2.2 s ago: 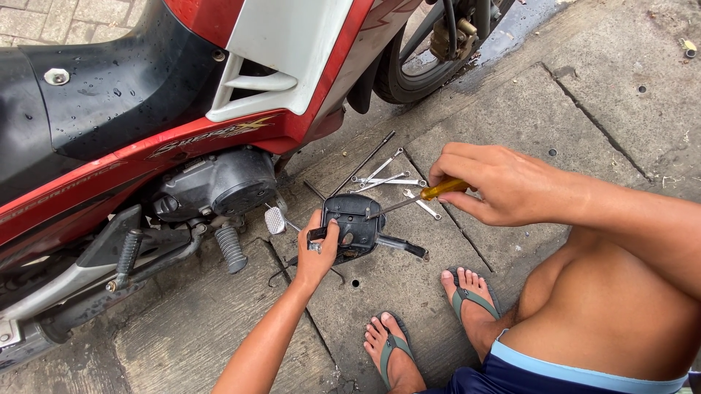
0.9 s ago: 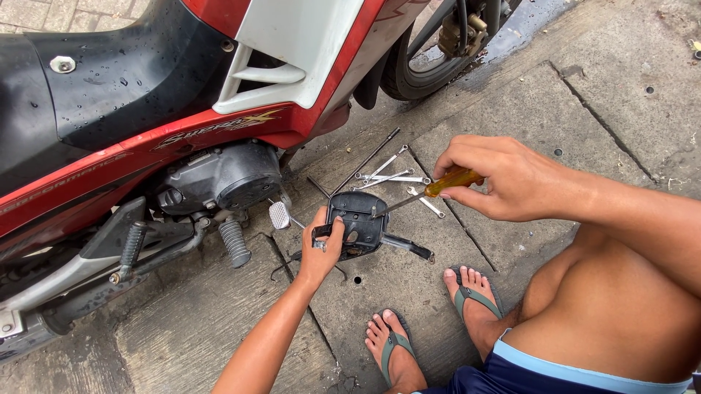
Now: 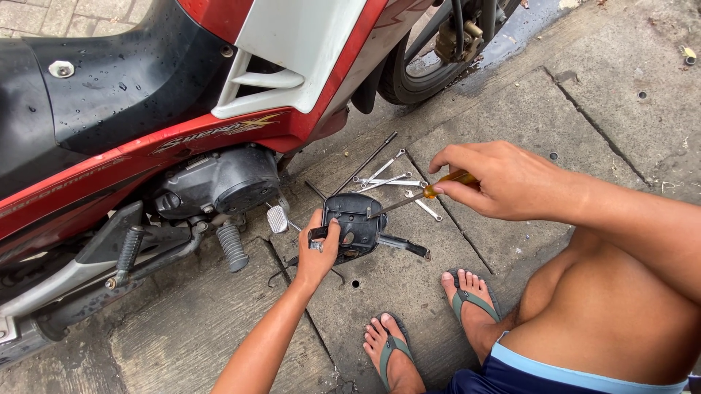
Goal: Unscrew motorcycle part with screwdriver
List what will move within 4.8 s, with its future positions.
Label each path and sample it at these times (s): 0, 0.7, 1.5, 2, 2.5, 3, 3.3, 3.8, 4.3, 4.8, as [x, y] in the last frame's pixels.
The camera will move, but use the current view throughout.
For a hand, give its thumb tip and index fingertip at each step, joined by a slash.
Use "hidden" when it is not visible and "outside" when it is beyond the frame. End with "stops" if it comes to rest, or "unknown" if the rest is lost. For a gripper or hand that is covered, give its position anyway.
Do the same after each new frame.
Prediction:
right hand: [441, 186]/[434, 169] [437, 189]/[434, 159] [436, 188]/[429, 168] [432, 187]/[428, 169] [434, 176]/[440, 170] [445, 164]/[474, 173] [444, 178]/[465, 167] [453, 179]/[442, 171] [444, 179]/[437, 162] [444, 172]/[446, 167]

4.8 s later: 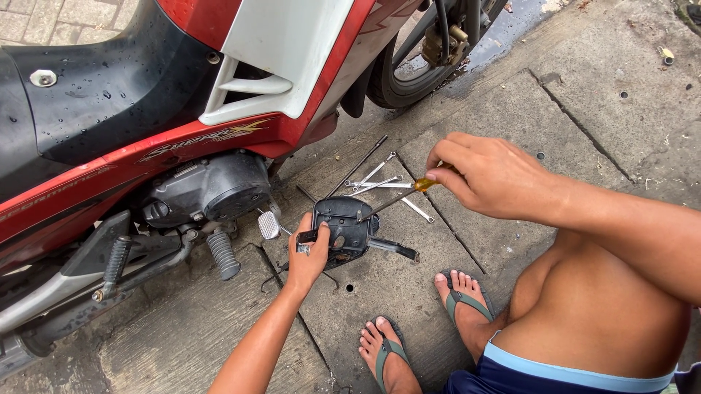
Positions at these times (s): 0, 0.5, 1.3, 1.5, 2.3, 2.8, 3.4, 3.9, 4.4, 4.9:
amber-handled screwdriver: [421, 185] [417, 183] [409, 183] [413, 184] [402, 185] [394, 185] [370, 220] [366, 210] [371, 193] [368, 183]
black plastic motorcycle part with hoses: [342, 228] [343, 227] [341, 227] [342, 227] [339, 230] [334, 233] [335, 234] [337, 232] [326, 231] [325, 230]
left hand: [320, 223]/[326, 226] [322, 224]/[329, 227] [321, 224]/[327, 227] [321, 223]/[326, 228] [320, 230]/[324, 236] [317, 231]/[319, 231] [318, 228]/[322, 229] [321, 230]/[324, 231] [306, 230]/[307, 227] [306, 228]/[308, 226]
right hand: [432, 172]/[434, 167] [428, 185]/[426, 165] [416, 182]/[415, 157] [416, 170]/[420, 158] [416, 179]/[403, 155] [400, 184]/[399, 146] [366, 234]/[360, 215] [367, 220]/[364, 217] [374, 207]/[377, 200] [354, 196]/[361, 203]

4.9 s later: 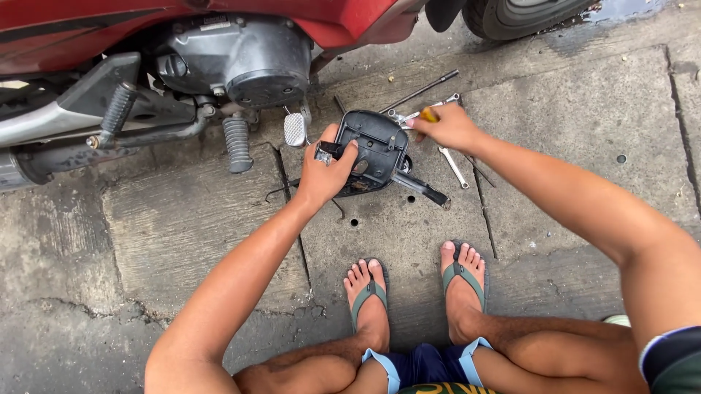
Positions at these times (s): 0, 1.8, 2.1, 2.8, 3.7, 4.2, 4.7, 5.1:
amber-handled screwdriver: [430, 116] [412, 127] [408, 129] [409, 142] [511, 156] [495, 121] [479, 129] [474, 129]
black plastic motorcycle part with hoses: [368, 152] [362, 153] [362, 153] [369, 169] [376, 170] [376, 172] stops
right hand: [409, 126]/[413, 137] [403, 141]/[406, 138] [403, 143]/[405, 140] [401, 154]/[405, 149] [530, 166]/[537, 120] [548, 116]/[551, 90] [525, 130]/[523, 104] [524, 132]/[506, 111]

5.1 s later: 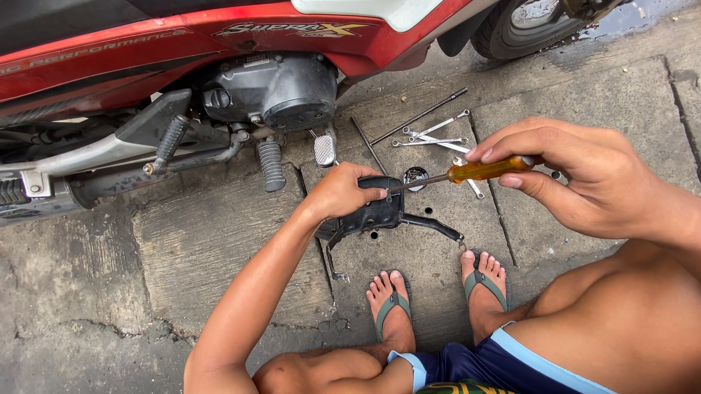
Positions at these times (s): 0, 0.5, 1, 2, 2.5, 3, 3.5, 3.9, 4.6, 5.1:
amber-handled screwdriver: [458, 173] [440, 181] [427, 194] [471, 156] [464, 157] [460, 159] [463, 163] [464, 168] [466, 180] [475, 177]
right hand: [506, 175]/[487, 156] [445, 166]/[458, 158] [425, 184]/[435, 178] [489, 132]/[498, 135] [483, 150]/[491, 140] [476, 150]/[488, 144] [480, 158]/[485, 149] [484, 171]/[485, 166] [488, 188]/[481, 165] [490, 169]/[496, 156]

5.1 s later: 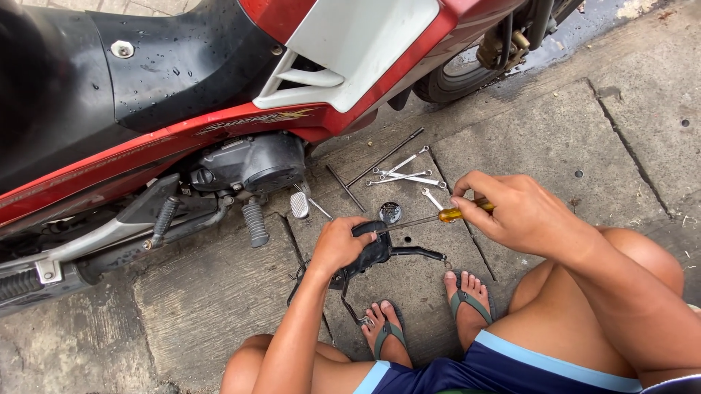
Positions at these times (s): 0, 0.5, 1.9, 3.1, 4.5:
amber-handled screwdriver: [446, 216] [447, 216] [440, 212] [435, 234] [434, 210]
right hand: [457, 207]/[461, 194] [459, 216]/[458, 204] [447, 216]/[448, 199] [448, 249]/[444, 242] [446, 220]/[460, 192]

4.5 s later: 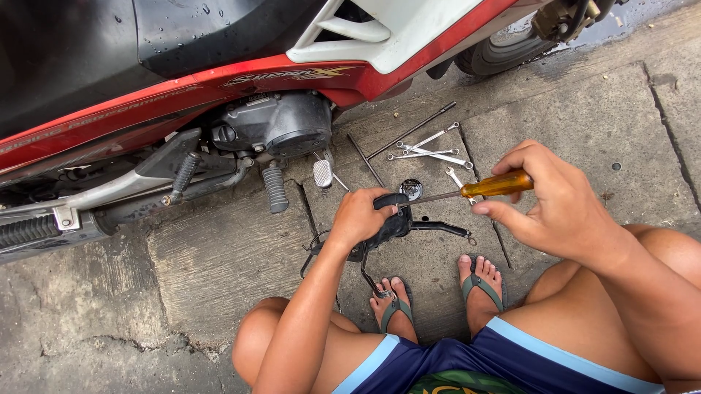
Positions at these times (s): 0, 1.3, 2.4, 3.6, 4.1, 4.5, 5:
right hand: [481, 203]/[500, 173] [485, 190]/[496, 175] [493, 185]/[494, 175] [491, 187]/[492, 174] [491, 190]/[494, 178] [484, 200]/[484, 178] [482, 192]/[483, 178]

